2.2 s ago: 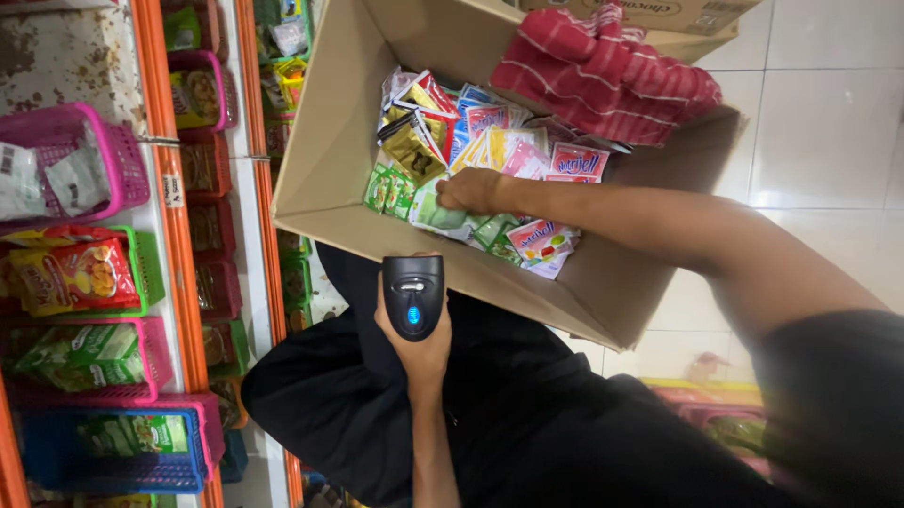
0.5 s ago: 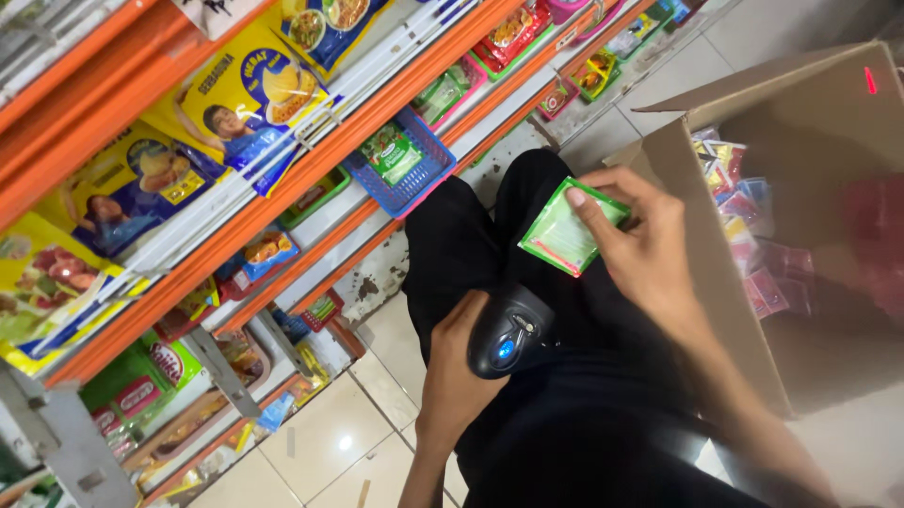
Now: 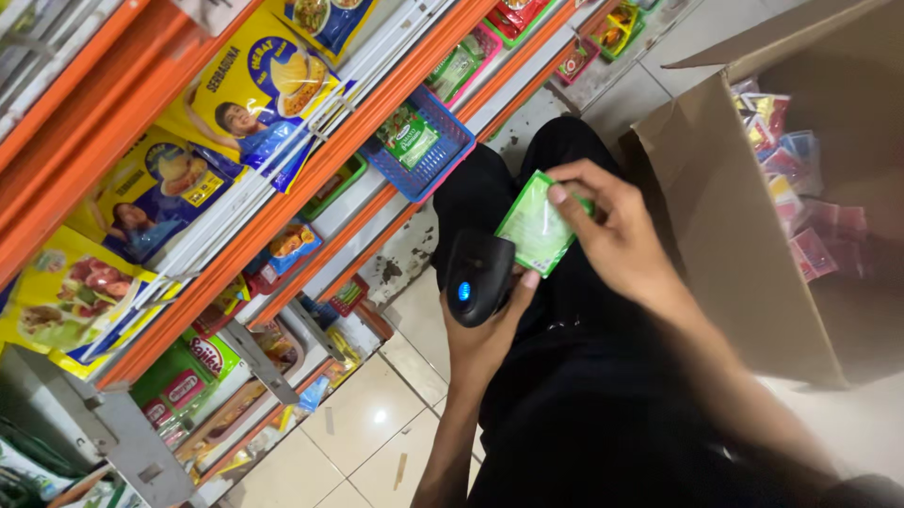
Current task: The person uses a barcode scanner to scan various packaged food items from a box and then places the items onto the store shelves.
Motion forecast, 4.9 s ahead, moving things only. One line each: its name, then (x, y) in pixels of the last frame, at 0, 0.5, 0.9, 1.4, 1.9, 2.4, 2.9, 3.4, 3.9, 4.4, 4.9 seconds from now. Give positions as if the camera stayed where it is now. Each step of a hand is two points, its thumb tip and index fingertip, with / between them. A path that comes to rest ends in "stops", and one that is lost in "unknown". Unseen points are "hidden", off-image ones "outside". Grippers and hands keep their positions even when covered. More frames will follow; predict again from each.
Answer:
black barcode scanner: (477, 278) (438, 244) (390, 198) (393, 181) (394, 189) (673, 227) (736, 205) (740, 213) (738, 223) (660, 251) (584, 262)
green seasoning sachet: (541, 223) (508, 201) (420, 111) (417, 128) (421, 134) (385, 124) stops
green seasoning sachet: hidden hidden hidden hidden hidden hidden (627, 258) (618, 264) (757, 167) (690, 164) (640, 171)
left hand: (539, 277)/(526, 270) (489, 241)/(472, 238) (421, 184)/(412, 193) (413, 161)/(406, 166) (420, 168)/(408, 172) (673, 211)/(687, 179) (745, 220)/(767, 195) (751, 225)/(771, 194) (760, 243)/(769, 210) (657, 256)/(640, 221) (591, 286)/(576, 241)
right hand: (548, 196)/(543, 188) (512, 236)/(493, 153) (420, 146)/(414, 73) (419, 132)/(414, 99) (420, 132)/(401, 82) (848, 164)/(869, 145) (662, 254)/(659, 237) (640, 244)/(641, 238) (795, 170)/(789, 151) (738, 137)/(728, 149) (662, 154)/(664, 159)

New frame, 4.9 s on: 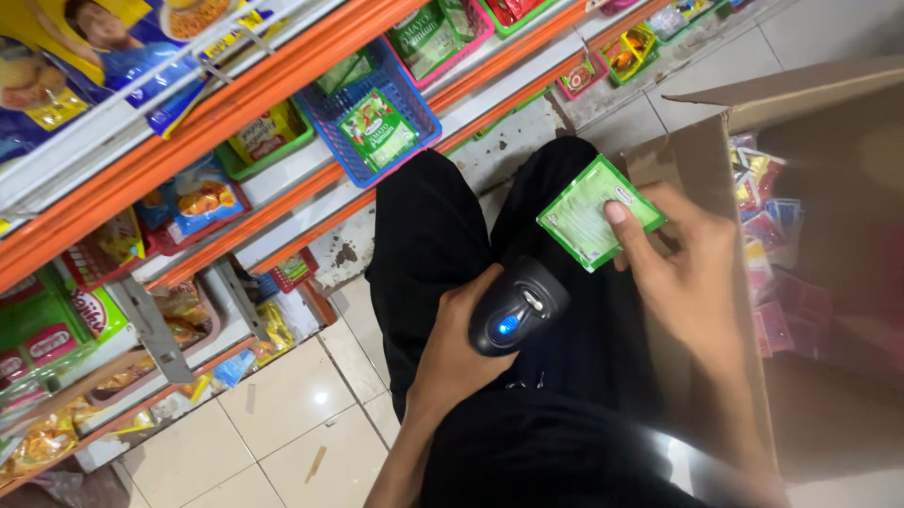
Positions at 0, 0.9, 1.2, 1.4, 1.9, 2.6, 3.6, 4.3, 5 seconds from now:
black barcode scanner: (516, 306) (358, 216) (327, 171) (322, 174) (313, 178) (487, 202) (669, 282) (675, 286) (689, 288)
green seasoning sachet: (599, 212) (432, 115) (383, 98) (373, 115) (363, 117) stops
green seasoning sachet: (672, 172) (672, 172) (672, 172) (672, 172) (672, 172) (672, 172) (672, 172) (674, 178) (725, 212)
left hand: (518, 334)/(511, 281) (407, 202)/(397, 204) (363, 159)/(347, 159) (360, 160)/(354, 163) (359, 162)/(336, 155) (514, 193)/(488, 167) (675, 281)/(694, 255) (671, 280)/(699, 259) (686, 300)/(709, 266)
right hand: (607, 210)/(612, 213) (420, 122)/(416, 78) (379, 107)/(355, 72) (383, 129)/(362, 98) (350, 144)/(346, 97) (734, 207)/(742, 214) (616, 261)/(619, 252) (619, 219)/(626, 178) (710, 216)/(699, 225)

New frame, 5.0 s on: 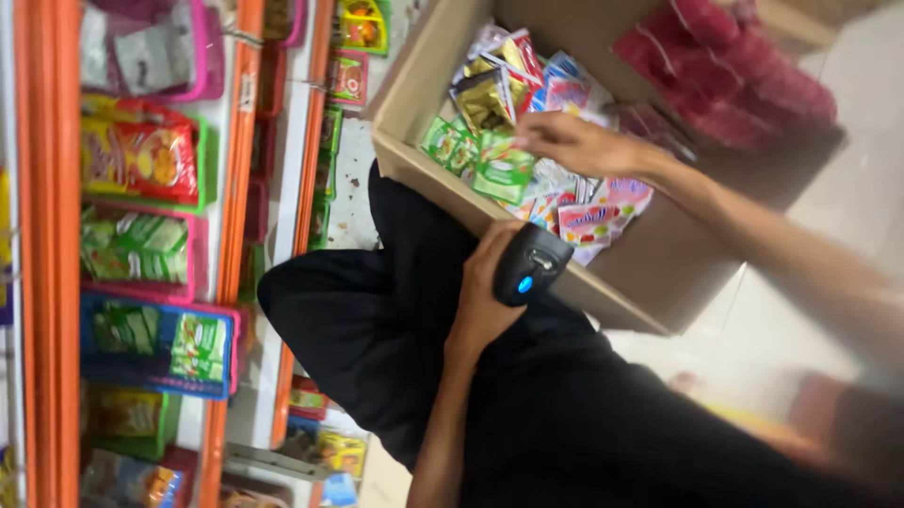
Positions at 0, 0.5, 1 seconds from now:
black barcode scanner: (530, 264) (476, 373) (403, 454)
green seasoning sachet: (503, 167) (548, 323) (307, 504)
left hand: (540, 271)/(526, 235) (506, 385)/(468, 342) (445, 474)/(445, 472)
right hand: (520, 146)/(524, 153) (579, 216)/(562, 219) (343, 320)/(337, 353)

